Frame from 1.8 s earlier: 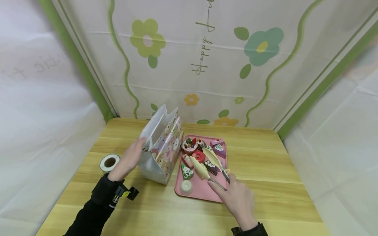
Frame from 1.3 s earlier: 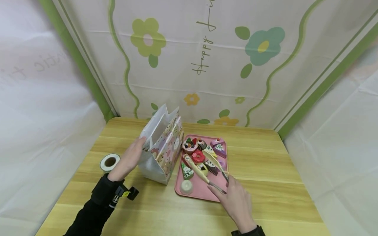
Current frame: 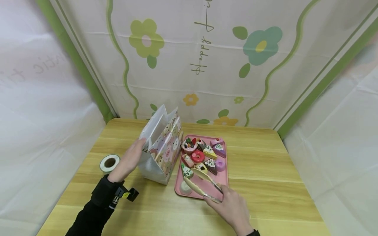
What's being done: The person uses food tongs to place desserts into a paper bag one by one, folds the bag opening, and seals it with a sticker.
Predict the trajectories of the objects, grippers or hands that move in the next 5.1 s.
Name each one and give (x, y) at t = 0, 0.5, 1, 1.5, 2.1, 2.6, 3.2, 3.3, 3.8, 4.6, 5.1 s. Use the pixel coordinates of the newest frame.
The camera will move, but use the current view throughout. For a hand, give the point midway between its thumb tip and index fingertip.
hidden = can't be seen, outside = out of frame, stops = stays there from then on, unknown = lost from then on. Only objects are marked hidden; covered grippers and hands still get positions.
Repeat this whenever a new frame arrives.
cream-tipped metal food tongs: (206, 187) (206, 187) (205, 190) (205, 192) (203, 193) (203, 192) (207, 191) (209, 190) (218, 184) (221, 176) (221, 166)
round white dessert: (185, 187) (185, 187) (185, 187) (185, 187) (185, 187) (187, 186) (189, 184) (191, 183) (200, 174) (203, 165) (203, 152)
right hand: (212, 199) (213, 200) (211, 203) (211, 204) (210, 206) (210, 207) (213, 205) (215, 203) (225, 198) (228, 190) (227, 181)

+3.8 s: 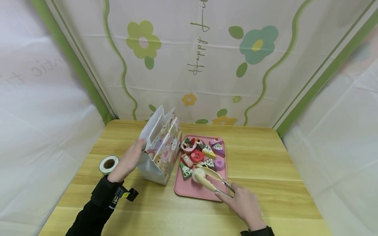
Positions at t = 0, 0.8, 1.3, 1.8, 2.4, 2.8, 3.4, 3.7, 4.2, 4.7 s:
cream-tipped metal food tongs: (217, 184) (219, 176) (219, 166) (216, 154) (188, 131) (175, 131) (175, 131) (184, 137) (213, 157) (213, 173)
round white dessert: (198, 174) (201, 164) (201, 152) (197, 140) (167, 119) (157, 122) hidden hidden hidden hidden
right hand: (223, 197) (227, 189) (226, 181) (222, 170) (197, 144) (186, 145) (184, 144) (192, 148) (219, 171) (219, 190)

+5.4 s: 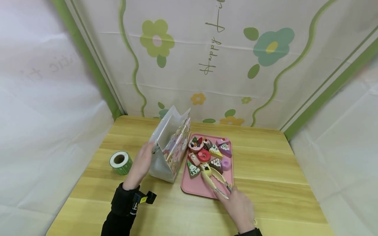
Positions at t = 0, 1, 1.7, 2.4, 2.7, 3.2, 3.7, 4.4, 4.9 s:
cream-tipped metal food tongs: (218, 182) (216, 182) (216, 183) (217, 178) (218, 174) (218, 163) (216, 153) (212, 143) (200, 133)
yellow cake roll: (206, 169) (206, 168) (207, 168) (209, 163) (210, 159) (209, 146) (206, 135) (203, 126) (190, 114)
right hand: (224, 196) (221, 198) (221, 198) (222, 195) (223, 193) (223, 181) (220, 169) (218, 162) (209, 148)

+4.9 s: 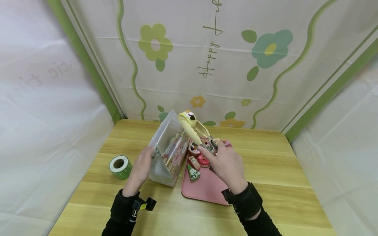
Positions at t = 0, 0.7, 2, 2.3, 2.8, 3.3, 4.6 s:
cream-tipped metal food tongs: (200, 136) (186, 136) (188, 137) (194, 138) (227, 153) (230, 172) (223, 180)
yellow cake roll: (188, 118) (171, 121) hidden hidden hidden hidden hidden
right hand: (208, 151) (196, 153) (196, 156) (201, 156) (229, 168) (234, 188) (229, 197)

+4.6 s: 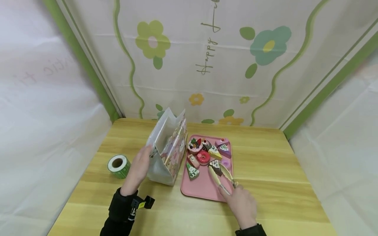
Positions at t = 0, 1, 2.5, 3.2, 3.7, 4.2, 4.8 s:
cream-tipped metal food tongs: (223, 178) (218, 179) (219, 183) (220, 182) (222, 181) (221, 176) (220, 161)
chocolate cake slice: (216, 167) (211, 166) (211, 170) (212, 169) (214, 168) (214, 161) (209, 144)
right hand: (229, 194) (223, 195) (224, 201) (225, 199) (227, 197) (228, 191) (224, 178)

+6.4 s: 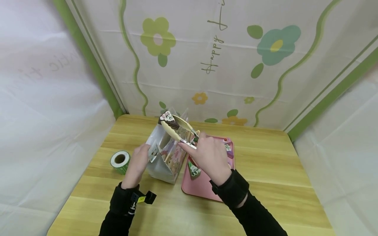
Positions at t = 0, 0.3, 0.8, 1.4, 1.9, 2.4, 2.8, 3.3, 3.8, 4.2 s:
cream-tipped metal food tongs: (183, 132) (189, 135) (190, 134) (204, 130) (224, 133) (228, 146) (231, 160) (234, 166) (236, 171) (234, 171)
chocolate cake slice: (168, 120) (175, 125) (174, 132) hidden hidden hidden hidden hidden hidden hidden
left hand: (148, 150) (148, 143) (149, 143) (151, 143) (154, 145) (154, 147) stops
right hand: (191, 148) (197, 152) (198, 152) (210, 148) (228, 151) (233, 162) (234, 175) (239, 180) (242, 184) (240, 185)

